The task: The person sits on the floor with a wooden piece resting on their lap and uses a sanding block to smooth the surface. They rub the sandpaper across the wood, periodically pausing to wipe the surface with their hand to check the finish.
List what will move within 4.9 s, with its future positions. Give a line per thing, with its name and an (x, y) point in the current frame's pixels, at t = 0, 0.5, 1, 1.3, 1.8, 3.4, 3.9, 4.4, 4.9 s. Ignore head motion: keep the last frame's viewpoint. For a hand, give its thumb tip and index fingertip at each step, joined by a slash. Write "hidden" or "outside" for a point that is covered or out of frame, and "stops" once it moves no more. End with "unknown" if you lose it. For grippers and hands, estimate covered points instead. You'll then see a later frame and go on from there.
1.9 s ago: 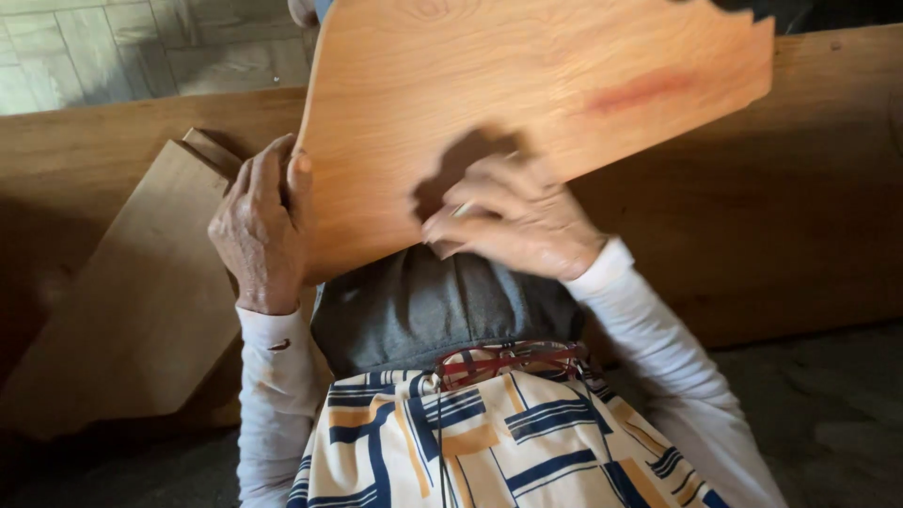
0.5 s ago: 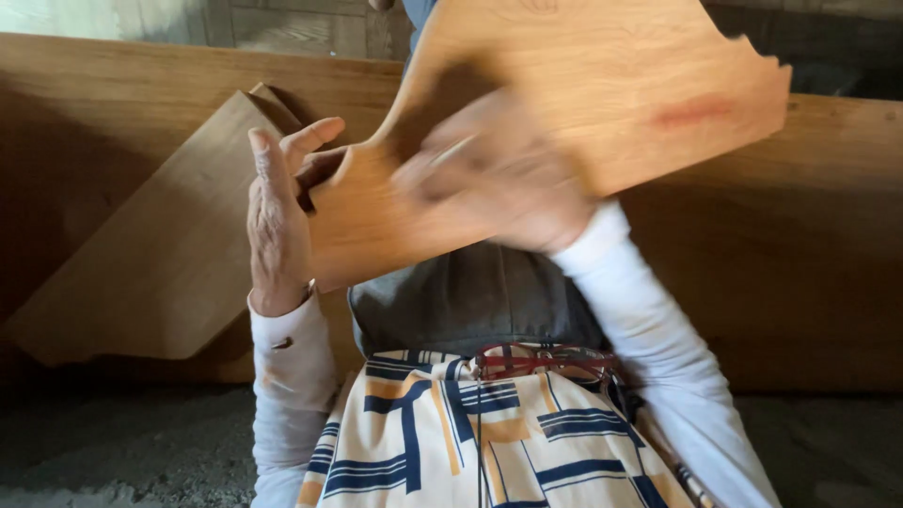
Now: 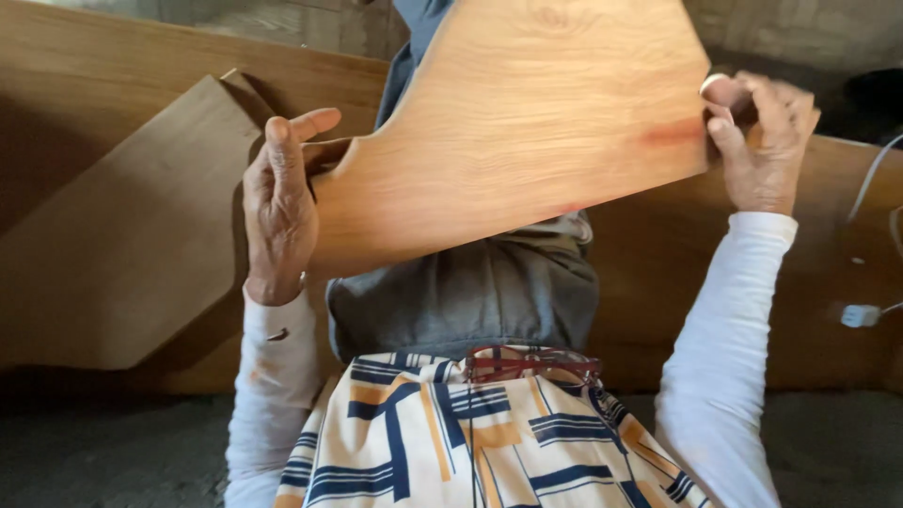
curved wooden panel with a red streak: (522, 124) (537, 124) (517, 125) (537, 126) (527, 126) (580, 124) (546, 119) (582, 114) (522, 115)
sanding block with maroon sandpaper: (734, 102) (432, 147) (694, 111) (413, 131) (512, 57) (498, 162) (633, 142) (765, 189) (817, 236)
left hand: (274, 127)/(335, 121) (268, 125)/(334, 115) (275, 105)/(332, 95) (283, 108)/(332, 98) (309, 106)/(333, 99) (425, 157)/(380, 96) (499, 118)/(472, 41) (562, 46)/outside (681, 278)/(728, 235)
right hand: (700, 118)/(722, 83) (450, 145)/(424, 129) (669, 124)/(679, 95) (402, 137)/(403, 113) (489, 78)/(482, 42) (479, 198)/(512, 92) (631, 147)/(629, 157) (810, 167)/(802, 123) (808, 229)/(809, 218)

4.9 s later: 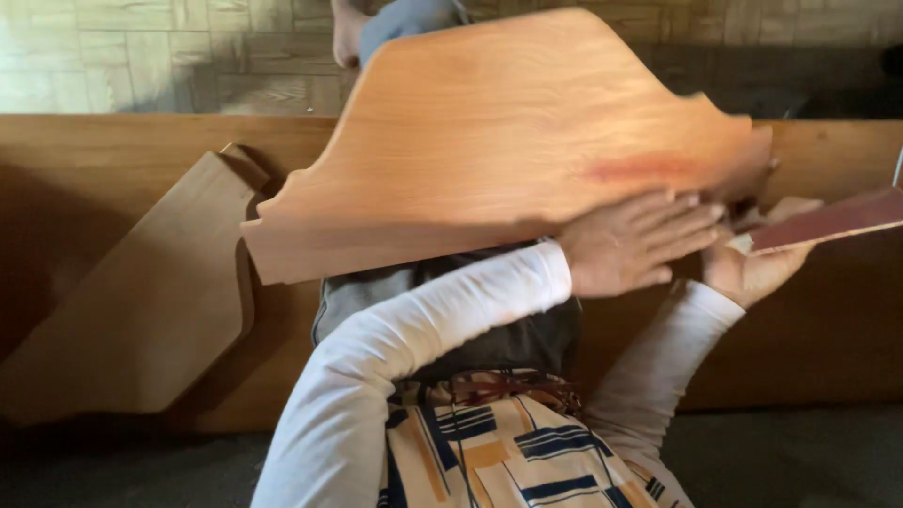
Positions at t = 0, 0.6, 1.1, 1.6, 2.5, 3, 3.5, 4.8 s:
curved wooden panel with a red streak: (501, 141) (511, 154) (529, 165) (496, 180) (485, 187) (491, 186) (495, 194) (488, 199)
sanding block with maroon sandpaper: (825, 223) (779, 248) (737, 259) (692, 234) (438, 233) (259, 263) (364, 234) (343, 212)
left hand: (675, 284)/(718, 234) (483, 181)/(478, 120) (261, 222)/(274, 228) (205, 237)/(251, 218) (518, 226)/(520, 167) (274, 236)/(224, 194) (428, 222)/(394, 163) (386, 203)/(345, 155)
right hand: (814, 216)/(814, 204) (794, 238)/(785, 226) (776, 229)/(760, 218) (697, 205)/(641, 242) (512, 113)/(543, 61) (509, 109)/(543, 55) (511, 99)/(557, 81) (498, 106)/(554, 88)

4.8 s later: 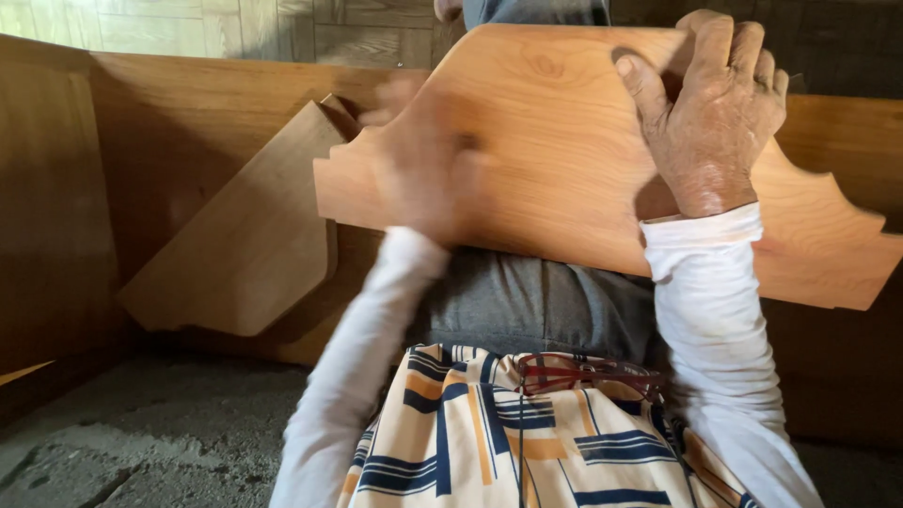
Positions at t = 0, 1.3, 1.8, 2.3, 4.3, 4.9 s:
curved wooden panel with a red streak: (586, 162) (567, 152) (562, 151) (546, 150) (550, 153) (554, 149)
sanding block with maroon sandpaper: (430, 162) (401, 138) (629, 133) (648, 146) (577, 95) (578, 99)
left hand: (474, 157)/(439, 102) (424, 102)/(388, 46) (722, 136)/(735, 42) (782, 114)/(773, 23) (694, 16)/outside (648, 51)/outside
right hand: (617, 54)/(690, 35) (860, 192)/(831, 217) (888, 192)/(839, 214) (870, 204)/(823, 220) (858, 200)/(820, 226) (861, 201)/(826, 224)

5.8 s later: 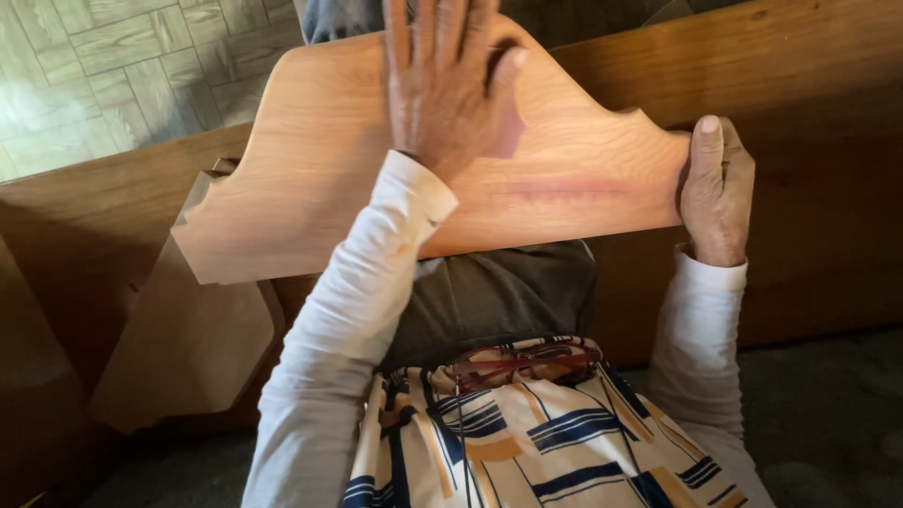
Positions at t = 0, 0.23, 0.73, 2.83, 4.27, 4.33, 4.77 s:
sanding block with maroon sandpaper: (466, 110) (471, 101) (508, 101) hidden (482, 87) (504, 92) (478, 70)
left hand: (525, 51)/outside (529, 37)/outside (572, 35)/outside unknown
right hand: (713, 120)/(699, 161) (726, 113)/(705, 149) (724, 121)/(709, 161) (729, 111)/(717, 150) (733, 106)/(717, 136) (729, 111)/(710, 135) (722, 112)/(703, 139)

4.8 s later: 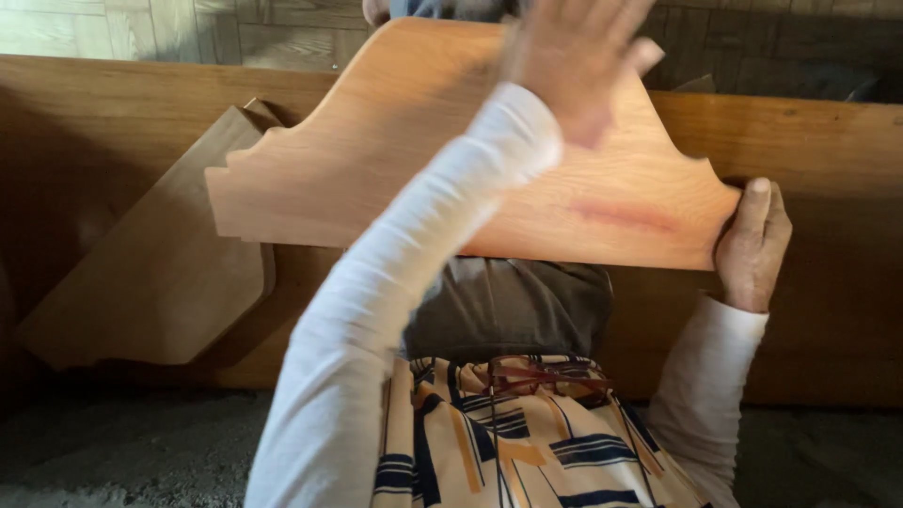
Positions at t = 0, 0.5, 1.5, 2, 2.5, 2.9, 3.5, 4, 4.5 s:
curved wooden panel with a red streak: (480, 155) (493, 152) (498, 154) (485, 158) (498, 154) (497, 154) (478, 150) (492, 150) (503, 152)
sanding block with maroon sandpaper: (564, 85) (442, 54) (387, 55) (601, 139) (355, 97) (536, 115) (524, 137) (297, 140) (369, 142)
left hand: (612, 89)/(648, 21) (482, 34)/(464, 20) (448, 52)/outside (710, 116)/(722, 32) (391, 34)/outside (637, 102)/(639, 20) (609, 112)/(618, 37) (313, 91)/(263, 8) (406, 114)/(367, 24)
right hand: (765, 183)/(735, 203) (779, 179)/(747, 199) (768, 186)/(740, 199) (756, 191)/(727, 195) (766, 186)/(737, 193) (778, 190)/(749, 204) (750, 194)/(727, 220) (773, 190)/(741, 208) (799, 190)/(745, 184)

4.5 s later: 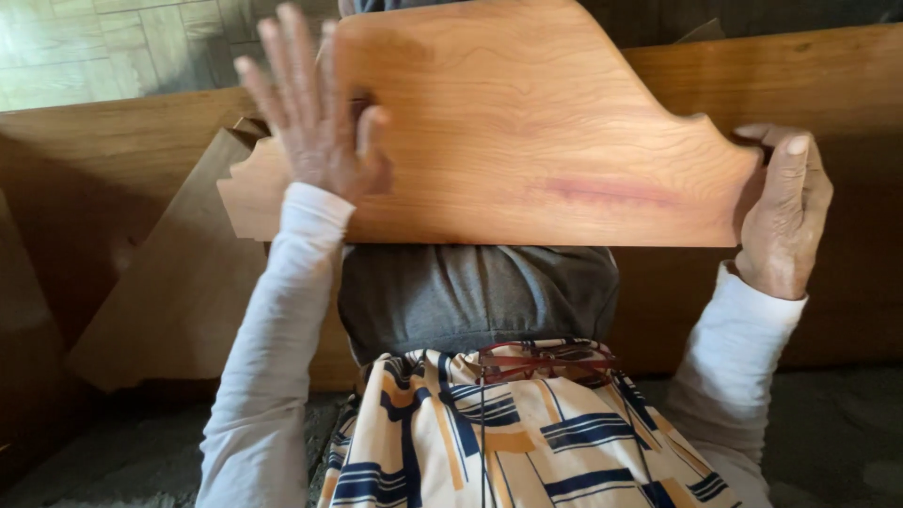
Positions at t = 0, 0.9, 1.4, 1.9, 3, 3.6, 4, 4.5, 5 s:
curved wooden panel with a red streak: (483, 138) (473, 140) (458, 136) (465, 136) (481, 132) (491, 132) (491, 133) (491, 134) (476, 137)
sanding block with maroon sandpaper: (343, 148) (704, 165) (565, 158) (395, 168) (351, 195) (385, 193) (298, 193) (519, 191) (704, 168)
left hand: (374, 115)/(322, 30) (820, 154)/(890, 89) (641, 129)/(678, 56) (444, 134)/(413, 50) (407, 181)/(377, 106) (423, 187)/(413, 108) (311, 168)/(259, 104) (604, 207)/(607, 117) (837, 196)/(874, 121)
right hand: (800, 140)/(745, 138) (848, 160)/(785, 96) (823, 165)/(773, 99) (773, 149)/(748, 108) (883, 154)/(781, 93) (880, 173)/(781, 106) (883, 172)/(785, 98) outside/(822, 83) (902, 196)/(835, 84)

